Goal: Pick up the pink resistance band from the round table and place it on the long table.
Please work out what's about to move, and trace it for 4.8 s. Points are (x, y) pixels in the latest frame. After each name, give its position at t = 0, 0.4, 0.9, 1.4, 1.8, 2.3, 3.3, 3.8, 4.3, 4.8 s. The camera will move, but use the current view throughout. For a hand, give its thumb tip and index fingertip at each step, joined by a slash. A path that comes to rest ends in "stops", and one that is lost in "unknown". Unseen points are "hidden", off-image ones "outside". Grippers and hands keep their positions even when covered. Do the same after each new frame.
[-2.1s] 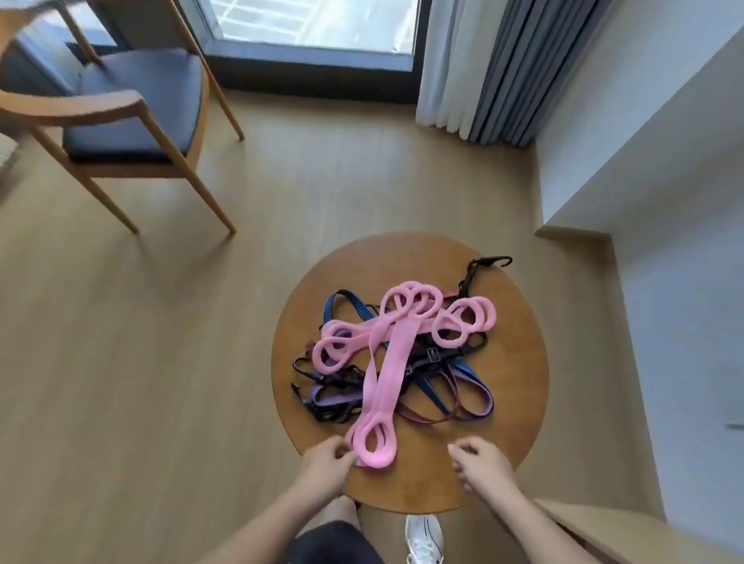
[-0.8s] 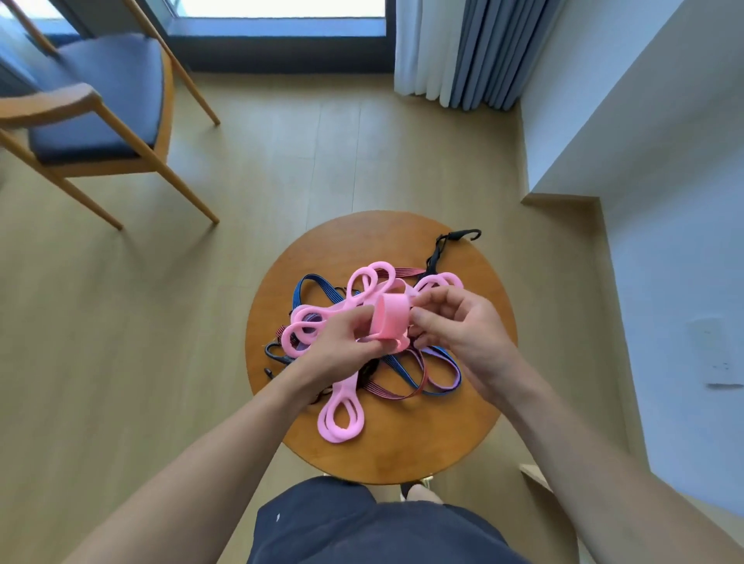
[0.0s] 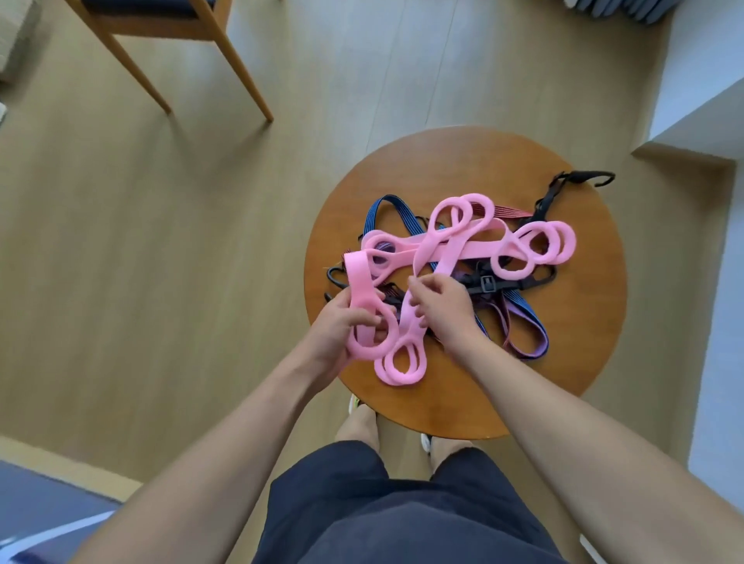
pink resistance band: (365, 305) (360, 288) (362, 300) (392, 290) (485, 254) outside outside outside outside outside
pink resistance band: (442, 270) (442, 270) (442, 270) (461, 278) (540, 253) outside outside outside outside outside
left hand: (379, 325)/(384, 302) (372, 261)/(379, 251) (369, 279)/(378, 277) (415, 290)/(418, 286) (536, 288)/(558, 219) outside outside outside outside outside
right hand: (411, 280)/(409, 293) (384, 311)/(389, 306) (437, 286)/(445, 290) (466, 287)/(462, 280) (559, 243)/(550, 221) outside outside outside outside outside

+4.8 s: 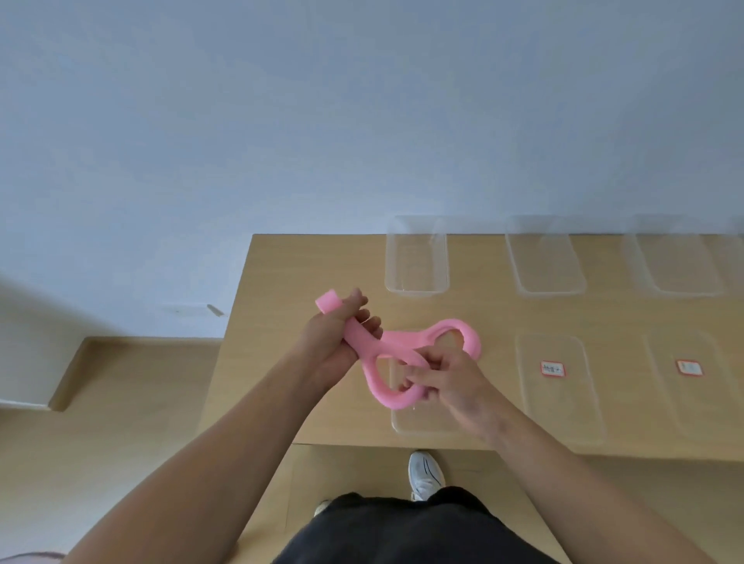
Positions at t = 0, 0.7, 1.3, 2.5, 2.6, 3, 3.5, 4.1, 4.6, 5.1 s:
pink resistance band: (370, 349) (399, 389) (376, 407) hidden hidden hidden hidden hidden hidden hidden
left hand: (367, 296)/(370, 306) (372, 369)/(348, 363) outside outside outside outside outside outside outside outside
right hand: (403, 374)/(399, 366) (416, 364)/(420, 341) (210, 539)/(186, 499) outside outside outside outside outside outside outside

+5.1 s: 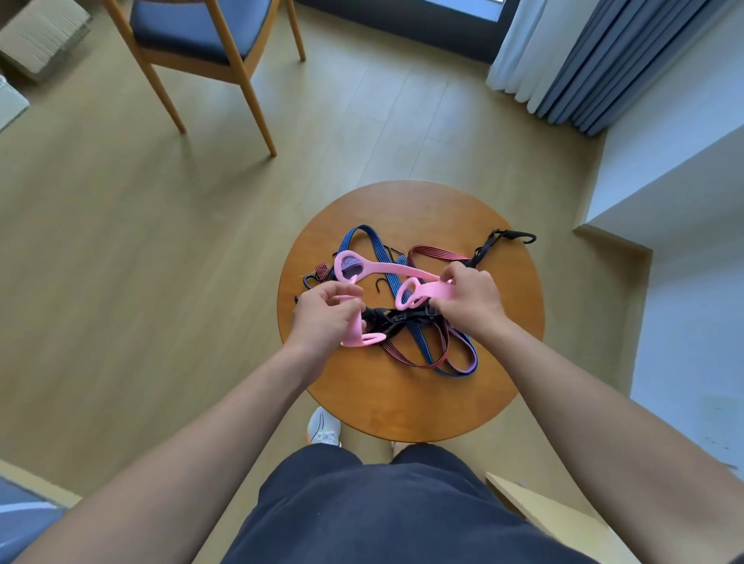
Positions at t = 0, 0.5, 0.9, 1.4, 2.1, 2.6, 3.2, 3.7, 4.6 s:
pink resistance band: (355, 328) (363, 316) (374, 330) (388, 341) (382, 293) (356, 354) (324, 366) (348, 293) (563, 552)
pink resistance band: (393, 269) (407, 267) (408, 267) (405, 272) (410, 293) (410, 291) (406, 291) (461, 277) outside
left hand: (359, 304)/(364, 294) (372, 289)/(381, 280) (382, 306)/(384, 300) (396, 318)/(399, 311) (402, 245)/(418, 272) (433, 336)/(420, 363) (401, 346)/(390, 360) (334, 308)/(362, 259) outside
right hand: (431, 296)/(443, 280) (464, 263)/(461, 268) (443, 324)/(445, 317) (442, 305)/(448, 303) (419, 284)/(419, 299) (393, 277)/(391, 298) (398, 295)/(405, 277) (449, 333)/(474, 279) outside

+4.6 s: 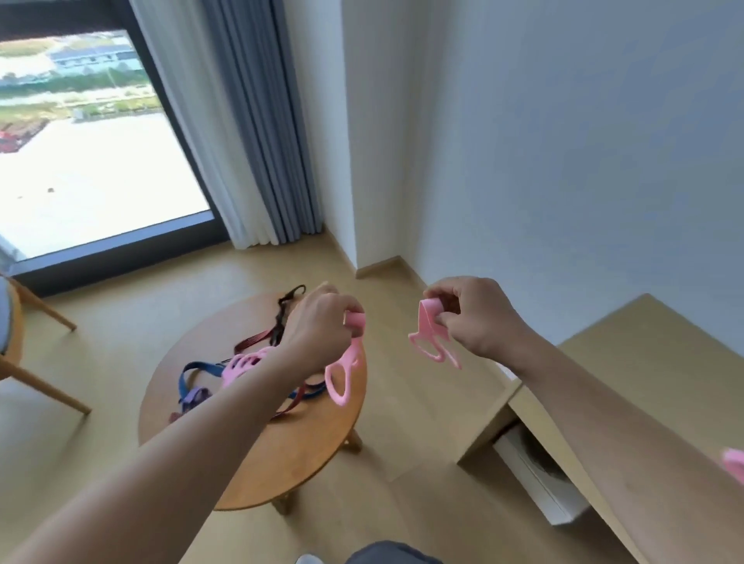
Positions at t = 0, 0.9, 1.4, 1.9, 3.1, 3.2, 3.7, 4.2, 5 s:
pink resistance band: (346, 358) outside outside outside outside outside outside outside hidden
pink resistance band: (432, 331) outside outside outside outside outside outside outside hidden
left hand: (350, 326)/(364, 319) outside outside outside outside outside outside (634, 473)/(629, 448) (267, 434)/(258, 418)
right hand: (445, 317)/(425, 306) outside outside outside outside outside outside (715, 512)/(725, 484) (316, 398)/(314, 371)

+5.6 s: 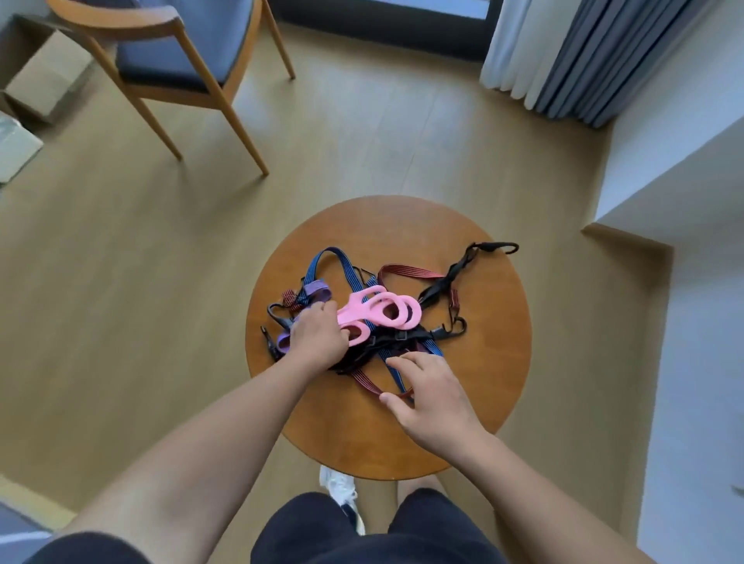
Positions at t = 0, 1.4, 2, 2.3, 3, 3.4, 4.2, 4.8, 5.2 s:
pink resistance band: (346, 326) (234, 316) (280, 249) (295, 336) outside outside outside outside hidden
pink resistance band: (381, 307) (346, 305) (338, 305) (394, 326) (576, 561) outside outside outside outside
left hand: (345, 328)/(333, 315) (267, 301)/(259, 264) (346, 282)/(348, 276) (385, 279)/(394, 294) (571, 555)/outside outside outside outside outside
right hand: (382, 390)/(388, 353) (349, 309)/(349, 308) (329, 292)/(324, 292) (381, 342)/(393, 341) outside outside outside unknown

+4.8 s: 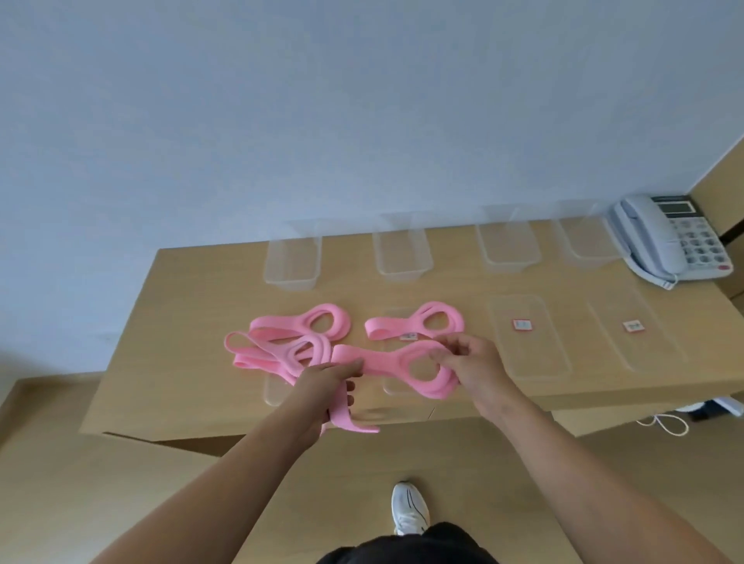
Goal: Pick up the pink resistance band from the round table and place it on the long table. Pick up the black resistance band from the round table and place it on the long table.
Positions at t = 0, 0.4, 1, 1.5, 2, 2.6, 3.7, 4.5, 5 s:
pink resistance band: (342, 409) (370, 417) (391, 344) (381, 347) (407, 360) (407, 366) hidden hidden hidden
pink resistance band: (393, 363) (407, 337) (414, 334) (414, 334) (414, 334) (414, 334) hidden hidden hidden
left hand: (362, 364)/(360, 376) (388, 394)/(391, 384) (379, 330)/(388, 287) (357, 302)/(362, 306) (362, 361)/(350, 362) (269, 431)/(259, 410) outside outside outside
right hand: (432, 358)/(429, 346) (441, 314)/(435, 304) (389, 390)/(384, 338) (399, 396)/(389, 363) (441, 348)/(444, 329) (314, 405)/(305, 367) outside outside outside

